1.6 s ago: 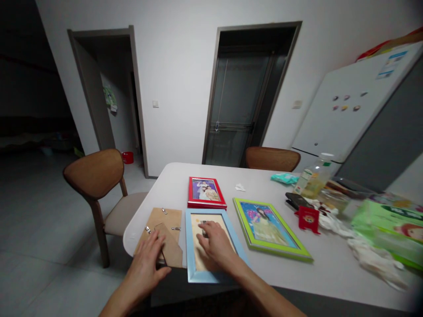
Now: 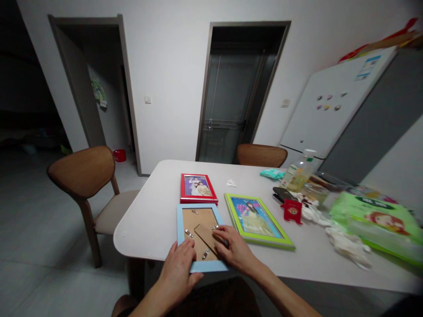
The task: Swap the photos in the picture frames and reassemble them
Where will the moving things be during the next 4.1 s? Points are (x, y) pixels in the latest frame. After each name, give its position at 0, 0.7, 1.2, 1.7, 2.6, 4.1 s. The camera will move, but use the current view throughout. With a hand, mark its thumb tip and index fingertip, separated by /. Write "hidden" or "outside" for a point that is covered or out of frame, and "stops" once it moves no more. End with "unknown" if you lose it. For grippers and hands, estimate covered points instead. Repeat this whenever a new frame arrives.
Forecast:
light blue picture frame: (202, 235) (202, 235) (202, 235) (202, 235) (202, 235) (255, 208)
left hand: (200, 277)/(199, 261) (198, 272)/(197, 252) (196, 271)/(196, 256) (196, 271)/(196, 255) (196, 273)/(197, 256) (234, 219)/(229, 208)
right hand: (218, 242)/(211, 233) (219, 226)/(217, 231) (213, 236)/(208, 236) (206, 256)/(201, 258) (194, 215)/(193, 218) (267, 206)/(265, 207)

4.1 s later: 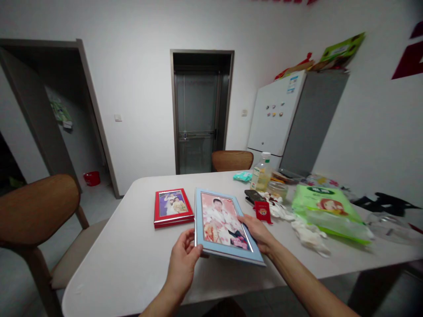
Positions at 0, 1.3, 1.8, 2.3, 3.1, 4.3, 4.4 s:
large red picture frame: (172, 204) hidden hidden (155, 253) (180, 265) (171, 266) (171, 266)
brown backing board with stand (large red frame's): hidden hidden hidden (160, 254) (179, 265) (170, 264) (170, 264)
right hand: (236, 217)/(236, 219) (175, 212)/(171, 218) unknown

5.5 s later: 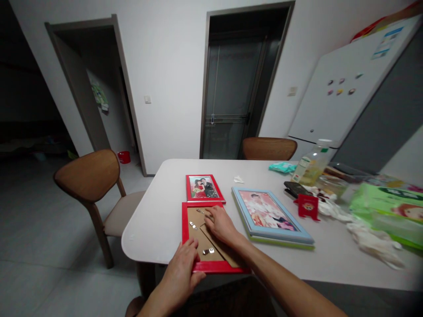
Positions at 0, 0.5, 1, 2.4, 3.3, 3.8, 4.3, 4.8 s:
brown backing board with stand (large red frame's): (208, 234) (211, 233) (174, 224) (158, 234) stops
purple wedding photo with cream printed insert: hidden hidden (215, 234) (184, 223) (183, 233) (192, 221) (215, 233) (210, 234)
left hand: (202, 275)/(202, 262) (201, 272)/(197, 237) (162, 226)/(155, 215) (179, 236)/(176, 213) (187, 262)/(186, 234) (181, 223)/(180, 214) (204, 266)/(202, 240) (192, 279)/(191, 245)
right hand: (207, 218)/(205, 212) (215, 237)/(211, 227) (218, 224)/(215, 215) (232, 223)/(228, 210) (200, 229)/(202, 213) (207, 216)/(202, 212) (226, 223)/(217, 212) (220, 221)/(223, 219)

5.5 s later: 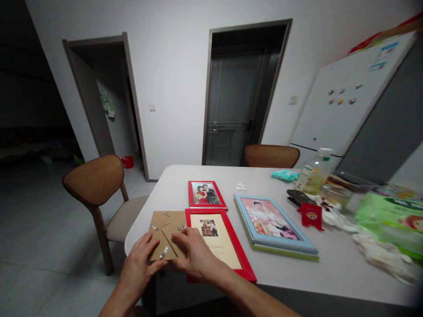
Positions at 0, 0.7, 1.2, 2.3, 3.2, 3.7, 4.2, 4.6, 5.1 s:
large red picture frame: (214, 242) (214, 242) (214, 242) (214, 242) (214, 242) (212, 239) (242, 215) (270, 210) (271, 215)
brown backing board with stand (large red frame's): (168, 235) (212, 238) (210, 238) (210, 238) (210, 238) (211, 238) (233, 214) hidden hidden
purple wedding photo with cream printed insert: (214, 240) hidden hidden hidden hidden hidden hidden (267, 211) (269, 215)
left hand: (161, 259)/(158, 242) (204, 265)/(205, 252) (212, 282)/(205, 257) (210, 278)/(203, 254) (207, 280)/(200, 248) (209, 282)/(210, 253) (239, 246)/(230, 229) (253, 226)/(243, 207) (227, 214)/(220, 200)
right hand: (176, 264)/(172, 239) (228, 265)/(217, 245) (223, 244)/(218, 239) (214, 262)/(208, 262) (203, 217)/(202, 219) (207, 208)/(207, 212) (229, 223)/(221, 226) (279, 207)/(276, 202) (279, 206)/(274, 200)

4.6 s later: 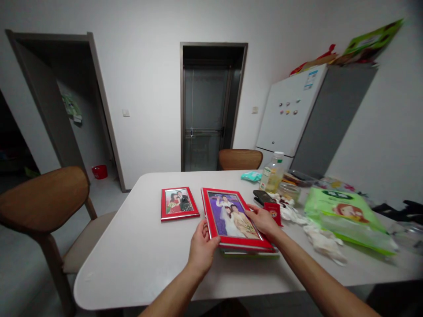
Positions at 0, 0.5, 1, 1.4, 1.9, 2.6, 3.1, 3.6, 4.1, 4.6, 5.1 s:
small red picture frame: (178, 203) (179, 202) (177, 248) (172, 232) (160, 247) (164, 255) stops
brown backing board with stand (small red frame's): hidden hidden hidden hidden (159, 247) (166, 250) (166, 250) (166, 250) (166, 250) (167, 248) (149, 243)
photo of couple in red and black with white backing sheet: (178, 202) (179, 201) (178, 244) (174, 227) hidden hidden hidden hidden hidden hidden hidden
left hand: (219, 236)/(210, 217) (198, 224)/(192, 210) (184, 316)/(181, 263) (163, 265)/(169, 243) (144, 273)/(138, 254) (161, 292)/(162, 270) (161, 291)/(158, 264) (170, 292)/(166, 262) (170, 292)/(166, 262) (169, 284)/(164, 257) (146, 246)/(143, 234)
right hand: (244, 211)/(242, 206) (244, 211)/(240, 205) (199, 248)/(195, 233) (197, 240)/(196, 224) (174, 261)/(171, 247) (166, 271)/(162, 274) (190, 239)/(188, 243) (161, 241)/(162, 244) (175, 224)/(175, 223) (178, 250)/(178, 241) (166, 243)/(165, 235)

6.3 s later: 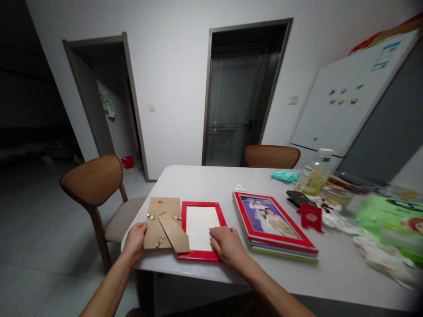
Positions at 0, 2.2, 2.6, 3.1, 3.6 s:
brown backing board with stand (small red frame's): (163, 223) (153, 228) stops
photo of couple in red and black with white backing sheet: (203, 228) (174, 225) (195, 224) (208, 230) (208, 231)
left hand: (153, 224)/(153, 228) (176, 248)/(182, 226) (181, 228)/(181, 218) (192, 253)/(192, 237) (197, 262)/(197, 249)

